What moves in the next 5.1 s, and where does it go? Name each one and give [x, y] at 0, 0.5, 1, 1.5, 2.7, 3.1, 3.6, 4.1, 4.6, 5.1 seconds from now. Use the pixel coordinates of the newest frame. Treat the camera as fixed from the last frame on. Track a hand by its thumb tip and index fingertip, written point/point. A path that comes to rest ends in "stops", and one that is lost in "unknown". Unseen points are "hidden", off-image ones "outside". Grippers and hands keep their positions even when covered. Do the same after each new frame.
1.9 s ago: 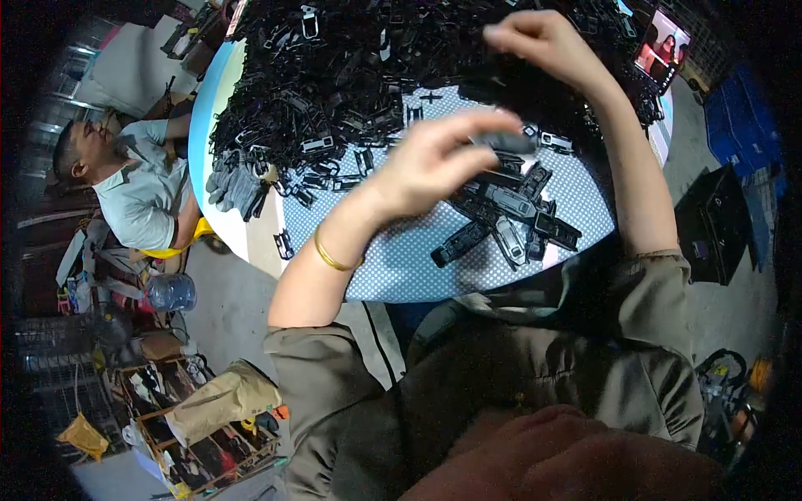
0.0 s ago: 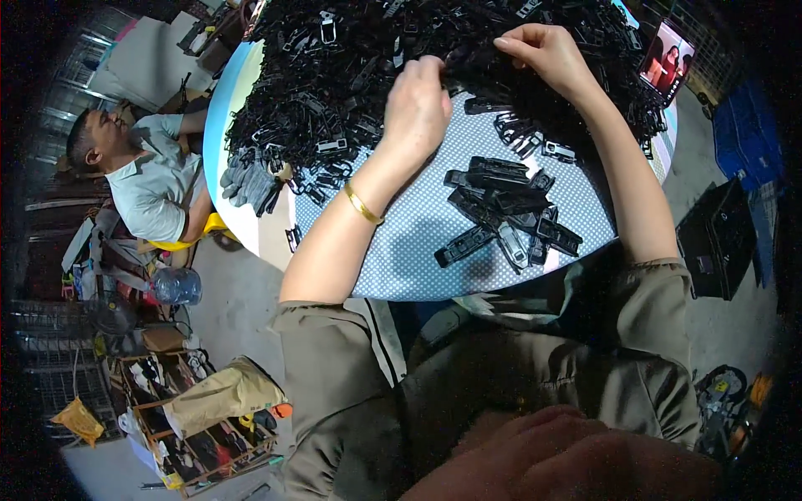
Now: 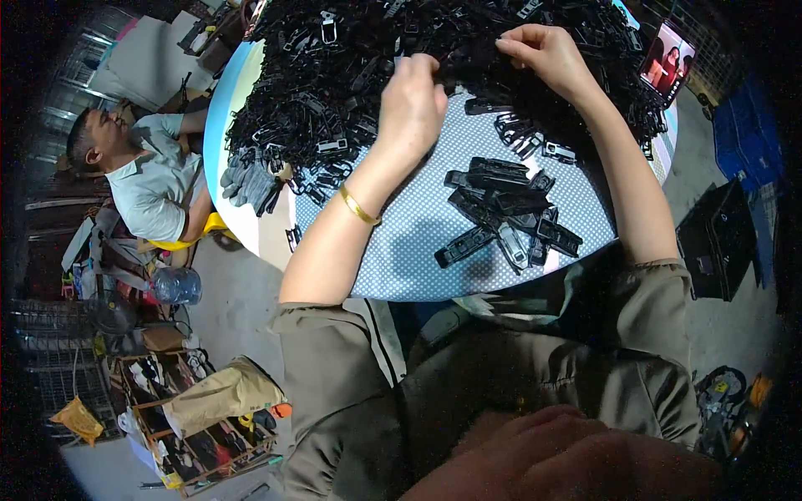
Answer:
black plastic buckle: [445, 69] [451, 68] [448, 79] [447, 84] [410, 62] [348, 49] [437, 84] [449, 89] [453, 95] [440, 87]
left hand: [436, 88]/[432, 66] [417, 66]/[429, 80] [429, 71]/[442, 83] [424, 75]/[436, 75] [385, 62]/[392, 53] [321, 56]/[331, 45] [413, 78]/[423, 72] [432, 88]/[442, 77] [438, 91]/[449, 77] [439, 89]/[434, 63]
right hand: [492, 49]/[499, 49] [481, 47]/[480, 55] [469, 69]/[468, 69] [470, 69]/[473, 72] [476, 111]/[474, 97] [506, 90]/[508, 80] [487, 72]/[486, 51] [461, 80]/[456, 72] [460, 87]/[459, 75] [453, 87]/[442, 73]

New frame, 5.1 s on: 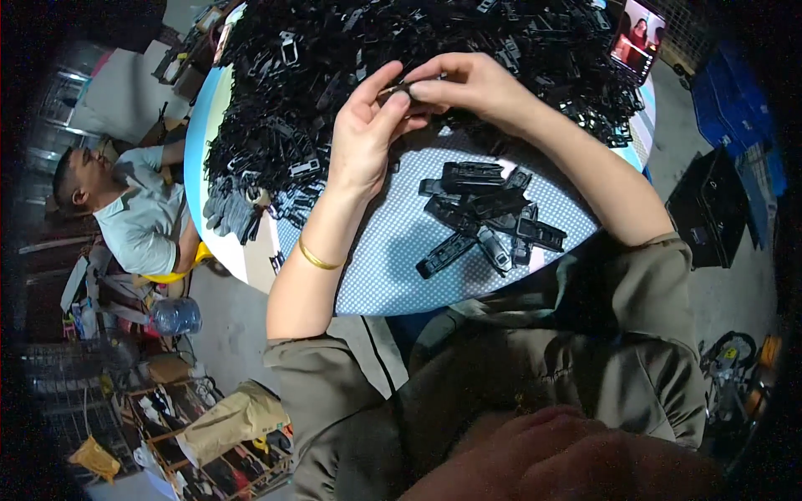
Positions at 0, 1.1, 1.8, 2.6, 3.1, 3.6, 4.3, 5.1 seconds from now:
black plastic buckle: [403, 94] [549, 191] stops
black plastic buckle: hidden [425, 109] [412, 91] [414, 97] [417, 104] [414, 102] [406, 89] [435, 100]
left hand: [404, 95]/[398, 69] [429, 117]/[422, 91] [379, 80]/[400, 89] [394, 95]/[406, 88] [405, 99]/[415, 90] [401, 93]/[417, 81] [397, 96]/[399, 78] [409, 99]/[417, 87]
right hand: [419, 92]/[407, 78] [448, 117]/[430, 99] [434, 78]/[427, 66] [439, 94]/[432, 82] [436, 111]/[426, 101] [427, 110]/[417, 97] [418, 96]/[403, 60] [439, 14]/[449, 9]

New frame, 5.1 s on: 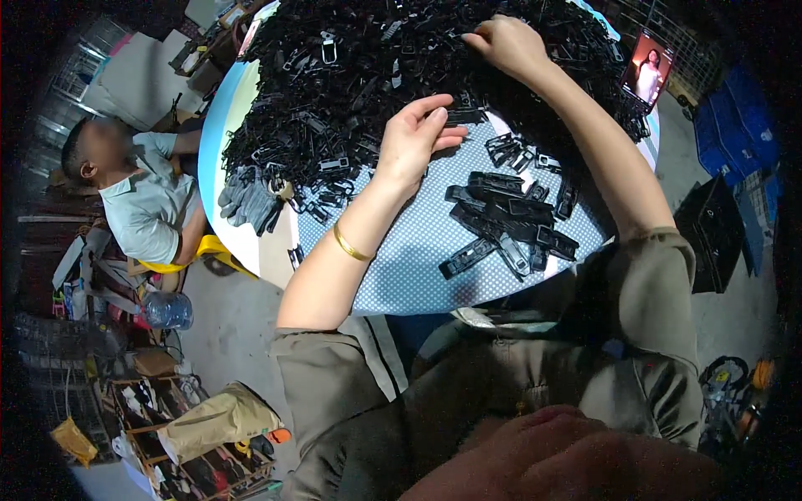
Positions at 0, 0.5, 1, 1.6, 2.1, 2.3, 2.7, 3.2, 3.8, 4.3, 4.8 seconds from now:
bunch of black plastic buckles: [509, 223] [509, 223] [509, 223] [509, 223] [508, 221] [507, 224] [536, 262] [564, 273] hidden hidden hidden
black plastic buckle: [462, 115] [452, 105] [459, 111] [448, 106] hidden hidden hidden hidden hidden hidden hidden
left hand: [440, 112]/[446, 102] [422, 104]/[438, 98] [433, 108]/[444, 101] [442, 108]/[437, 83] [477, 181]/[486, 149] [470, 277]/[512, 177] [515, 297]/[554, 236] [545, 308]/[564, 294] [527, 209]/[529, 192] [451, 125]/[441, 102] [436, 143]/[445, 134]
right hand: [468, 36]/[478, 33] [481, 71]/[470, 40] [475, 117]/[462, 94] [470, 112]/[456, 96] [564, 249]/[553, 168] [526, 279]/[529, 193] [542, 305]/[551, 245] [561, 312]/[567, 286] [549, 168]/[552, 126] [454, 72]/[474, 60] [474, 54]/[471, 42]

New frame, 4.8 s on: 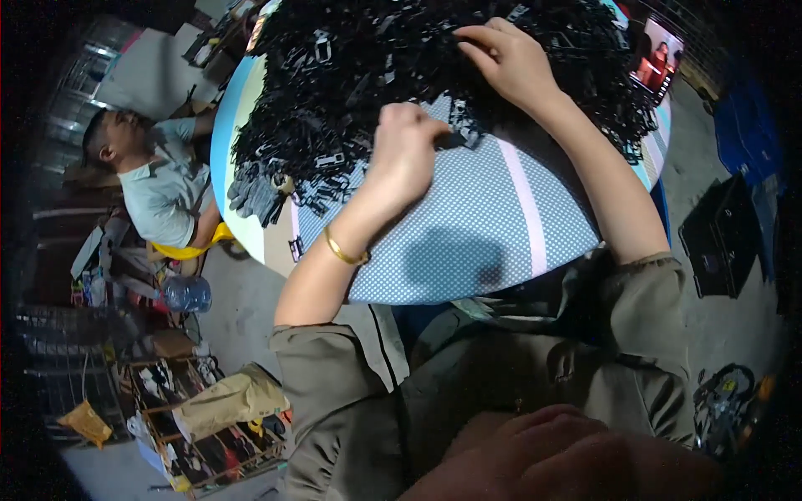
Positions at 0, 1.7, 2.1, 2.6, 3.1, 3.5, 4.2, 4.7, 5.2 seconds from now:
black plastic buckle: [449, 138] [424, 102] [426, 125] [421, 104] [421, 98] [420, 91] [414, 92] [410, 95] [425, 89]
left hand: [427, 138]/[437, 128] [411, 112]/[411, 95] [420, 126]/[433, 108] [406, 109]/[404, 97] [397, 111]/[402, 101] [396, 110]/[400, 100] [388, 103]/[393, 95] [391, 113]/[401, 103] [401, 99]/[414, 88]
right hand: [464, 45]/[461, 32] [437, 101]/[423, 78] [440, 121]/[414, 99] [429, 102]/[427, 88] [432, 86]/[423, 80] [436, 88]/[424, 78] [433, 82]/[423, 69] [440, 89]/[425, 74] [444, 73]/[433, 52]

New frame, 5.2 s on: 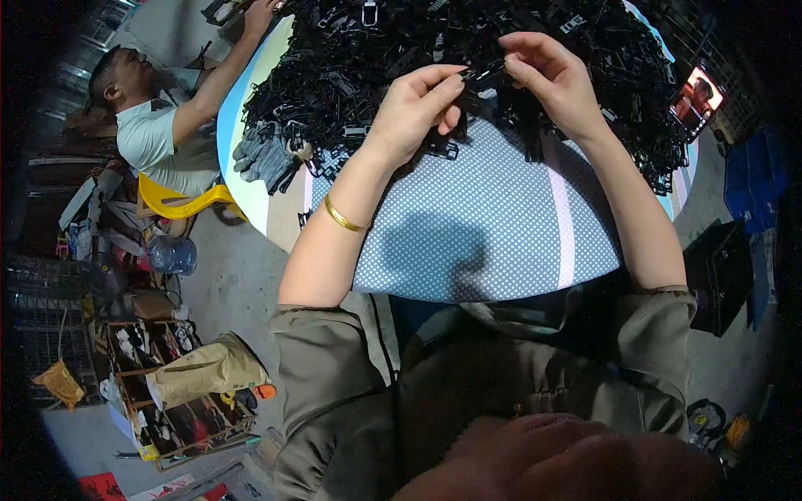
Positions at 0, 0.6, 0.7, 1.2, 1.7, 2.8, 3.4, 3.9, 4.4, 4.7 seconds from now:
black plastic buckle: [482, 76] [451, 75] [458, 87] [475, 81] [474, 90] [506, 126] [503, 120] [484, 94] [485, 100] [485, 106]
left hand: [456, 81]/[468, 73] [438, 74]/[442, 74] [426, 73]/[442, 73] [444, 81]/[453, 74] [449, 86]/[461, 81] [504, 137]/[511, 121] [482, 110]/[492, 104] [460, 95]/[470, 83] [464, 100]/[473, 87] [473, 109]/[479, 92]
right hand: [508, 64]/[498, 41] [490, 90]/[479, 62] [495, 81]/[489, 54] [499, 76]/[498, 53] [495, 82]/[492, 61] [419, 41]/[383, 7] [501, 48]/[514, 27] [511, 86]/[505, 75] [504, 103]/[502, 87] [502, 105]/[502, 90]

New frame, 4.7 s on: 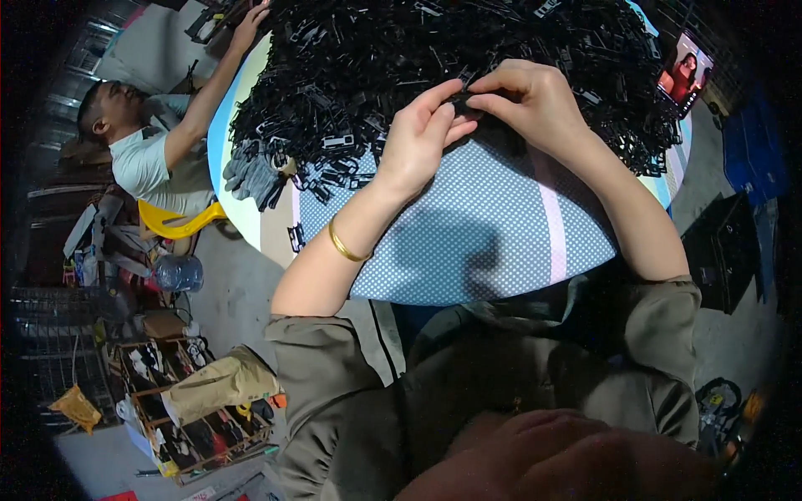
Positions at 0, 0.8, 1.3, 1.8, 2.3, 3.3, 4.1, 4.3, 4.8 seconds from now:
black plastic buckle: [461, 103] [459, 101] [536, 196] [521, 225] stops
black plastic buckle: hidden hidden hidden hidden [447, 94] [442, 92] [367, 46] [369, 49] [449, 91]
left hand: [450, 107]/[456, 88] [451, 100]/[451, 73] [524, 204]/[529, 174] [447, 119]/[428, 104] [442, 116]/[435, 103] [451, 103]/[449, 80] [337, 52]/[354, 42] [335, 55]/[349, 46] [422, 85]/[441, 75]
right hand: [478, 100]/[477, 85] [470, 103]/[459, 86] [503, 108]/[528, 104] [504, 113]/[486, 86] [477, 97]/[473, 82] [476, 94]/[472, 81] [455, 101]/[445, 65] [430, 132]/[416, 109] [468, 77]/[456, 37]

